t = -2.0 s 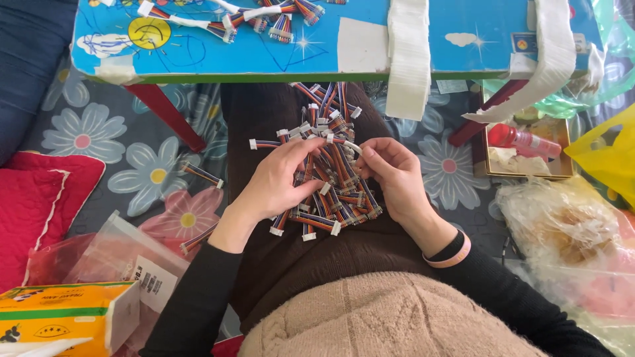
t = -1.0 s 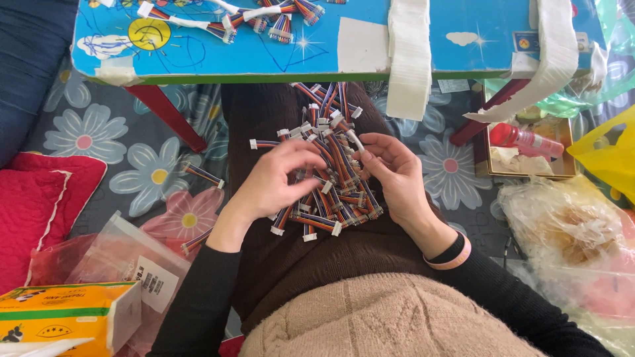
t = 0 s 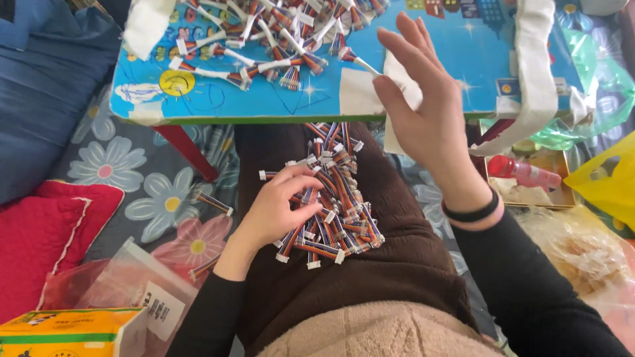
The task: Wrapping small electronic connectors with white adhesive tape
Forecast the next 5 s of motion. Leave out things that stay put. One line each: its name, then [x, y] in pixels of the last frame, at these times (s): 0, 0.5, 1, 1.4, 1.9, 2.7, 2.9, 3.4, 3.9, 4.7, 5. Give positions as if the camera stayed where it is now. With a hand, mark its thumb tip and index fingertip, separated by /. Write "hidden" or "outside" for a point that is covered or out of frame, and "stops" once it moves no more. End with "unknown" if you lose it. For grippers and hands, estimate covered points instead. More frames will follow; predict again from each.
multicolored cable with white connectors: hidden [313, 190] [349, 182] [375, 164] [351, 202] [446, 132] [448, 129] [450, 127] [451, 128] [430, 169] [407, 171]
piece of white tape: hidden hidden hidden hidden hidden hidden hidden hidden hidden [388, 176] [384, 189]
left hand: [317, 205]/[321, 190] [308, 173]/[311, 149] [324, 163]/[318, 138] [367, 193]/[364, 174] [352, 183]/[361, 187] [400, 138]/[405, 129] [425, 129]/[422, 126] [424, 128]/[417, 125] [421, 140]/[421, 142] [403, 191]/[354, 95] [396, 191]/[385, 193]
right hand: [381, 76]/[382, 33] [328, 193]/[315, 177] [353, 192]/[351, 186] [373, 175]/[364, 173] [354, 208]/[351, 214] [444, 137]/[433, 138] [446, 137]/[438, 135] [448, 134]/[445, 135] [453, 132]/[444, 134] [434, 178]/[422, 181] [406, 179]/[398, 172]

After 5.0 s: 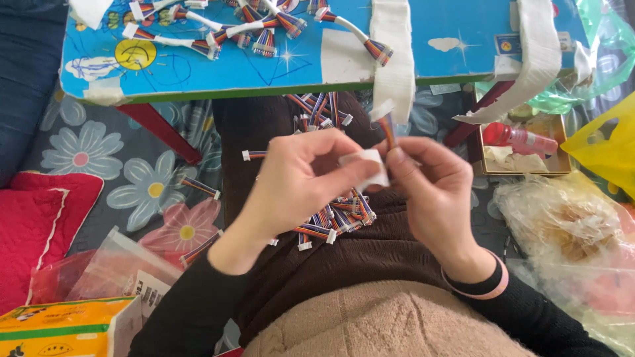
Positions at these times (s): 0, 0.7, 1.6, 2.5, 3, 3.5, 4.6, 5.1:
multicolored cable with white connectors: [353, 30] [353, 30] [353, 30] [353, 30] [347, 26] outside stops
multicolored cable with white connectors: [392, 147] [353, 164] [358, 188] [350, 184] hidden hidden hidden hidden
multicolored cable with white connectors: hidden hidden hidden hidden hidden [320, 141] [345, 168] [364, 173]
piece of white tape: [365, 169] [359, 171] [363, 186] [350, 185] hidden hidden hidden hidden
left hand: [378, 170]/[366, 172] [375, 137]/[367, 133] [361, 197]/[364, 194] [352, 182]/[340, 182] [343, 136]/[333, 82] [313, 148]/[311, 151] [347, 129]/[345, 122] [373, 174]/[372, 175]
right hand: [391, 156]/[382, 148] [367, 182]/[364, 173] [368, 191]/[362, 187] [364, 185]/[355, 182] [363, 87]/[357, 91] unknown

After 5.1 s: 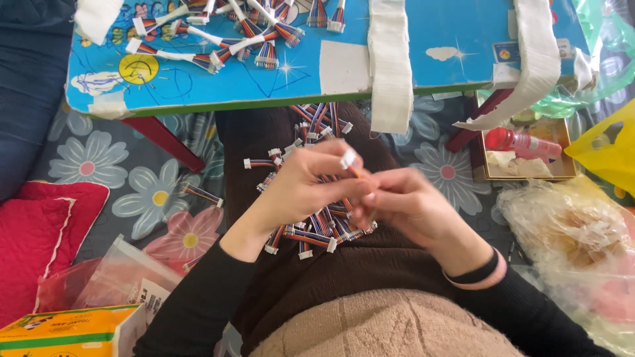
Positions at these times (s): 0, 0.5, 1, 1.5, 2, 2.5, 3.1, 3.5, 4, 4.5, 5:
multicolored cable with white connectors: [361, 184] [435, 101] [439, 104] [443, 102] [439, 131] [396, 154] [365, 157] [364, 185] [364, 191] [352, 189] [271, 26]
piece of white tape: hidden hidden hidden hidden [383, 154] [379, 168] [375, 168] [362, 170] [367, 190] hidden hidden
left hand: [368, 187]/[368, 188] [409, 100]/[406, 100] [408, 98]/[404, 97] [401, 127]/[402, 125] [385, 158]/[361, 142] [386, 169]/[370, 170] [383, 144]/[365, 144] [369, 195]/[371, 184] [357, 199]/[356, 197] [350, 186]/[338, 188] [269, 47]/[289, 24]
right hand: [366, 193]/[361, 198] [435, 115]/[431, 116] [442, 111]/[434, 116] [449, 110]/[438, 116] [445, 138]/[437, 145] [401, 158]/[391, 155] [379, 177]/[381, 174] [369, 190]/[375, 187] [370, 193]/[367, 190] [366, 193]/[357, 187] [342, 129]/[348, 136]

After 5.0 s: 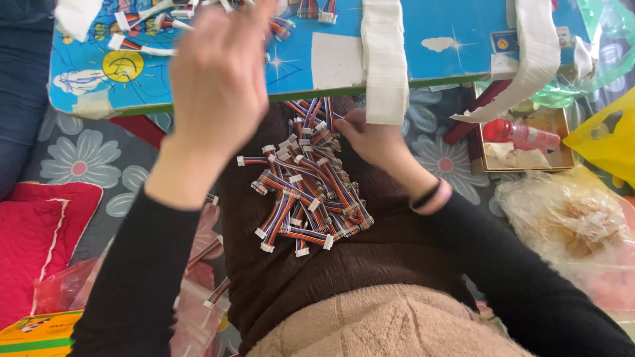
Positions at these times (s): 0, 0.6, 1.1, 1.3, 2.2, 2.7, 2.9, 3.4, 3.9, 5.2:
multicolored cable with white connectors: hidden [317, 110] [323, 151] [322, 146] [436, 91] [431, 88] [436, 85] [434, 83] [404, 117] [340, 134]
piece of white tape: hidden hidden hidden hidden hidden hidden hidden hidden [367, 123] [344, 136]
left hand: [258, 37]/[278, 13] [313, 126]/[312, 129] [319, 150]/[322, 122] [316, 133]/[313, 135] [406, 86]/[403, 86] [405, 87]/[401, 85] [391, 95]/[395, 84] [397, 102]/[394, 102] [366, 130]/[343, 114] [333, 114]/[332, 112]
right hand: [338, 121]/[344, 129] [324, 102]/[327, 98] [324, 150]/[316, 166] [336, 150]/[317, 152] [436, 103]/[428, 99] [430, 99]/[427, 96] [433, 97]/[435, 100] [436, 94]/[432, 93] [412, 130]/[401, 125] [350, 149]/[354, 141]

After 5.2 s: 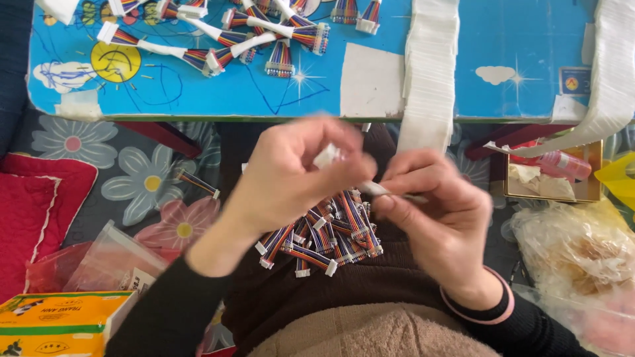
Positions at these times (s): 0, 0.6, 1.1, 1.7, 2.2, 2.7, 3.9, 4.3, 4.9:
multicolored cable with white connectors: [369, 186] [373, 207] [359, 198] hidden hidden hidden hidden hidden hidden
multicolored cable with white connectors: hidden hidden hidden hidden [354, 192] [355, 195] [488, 125] [500, 128] [506, 130]
piece of white tape: [373, 188] [375, 206] hidden hidden hidden hidden hidden hidden hidden
left hand: [367, 175]/[360, 153] [370, 224]/[370, 213] [355, 187]/[345, 190] [308, 101]/[315, 115] [348, 192]/[343, 176] [361, 178]/[367, 165] [449, 129]/[455, 116] [418, 202]/[405, 218] [457, 119]/[450, 114]
right hand: [377, 202]/[384, 194] [377, 208]/[373, 201] [378, 202]/[365, 197] [384, 208]/[388, 161] [366, 201]/[369, 206] [358, 207]/[341, 226] [485, 143]/[476, 138] [495, 142]/[478, 140] [505, 147]/[483, 148]

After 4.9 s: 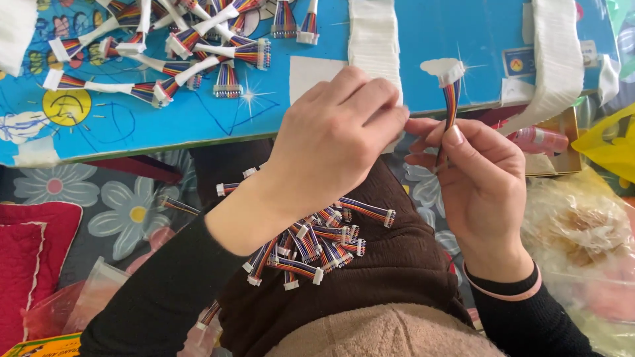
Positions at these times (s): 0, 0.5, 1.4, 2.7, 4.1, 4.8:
multicolored cable with white connectors: [449, 119] [457, 117] [387, 171] [328, 203] [332, 206] hidden
piece of white tape: hidden [403, 234] [345, 204] [324, 186] [332, 205] hidden
left hand: [398, 115]/[390, 112] [381, 269]/[369, 265] [335, 197]/[336, 174] [326, 224]/[339, 197] [319, 193]/[314, 196] [175, 89]/[173, 66]
right hand: [450, 136]/[431, 139] [453, 140]/[433, 145] [398, 182]/[378, 187] [339, 206]/[342, 204] [341, 208]/[336, 197] [303, 204]/[315, 191]

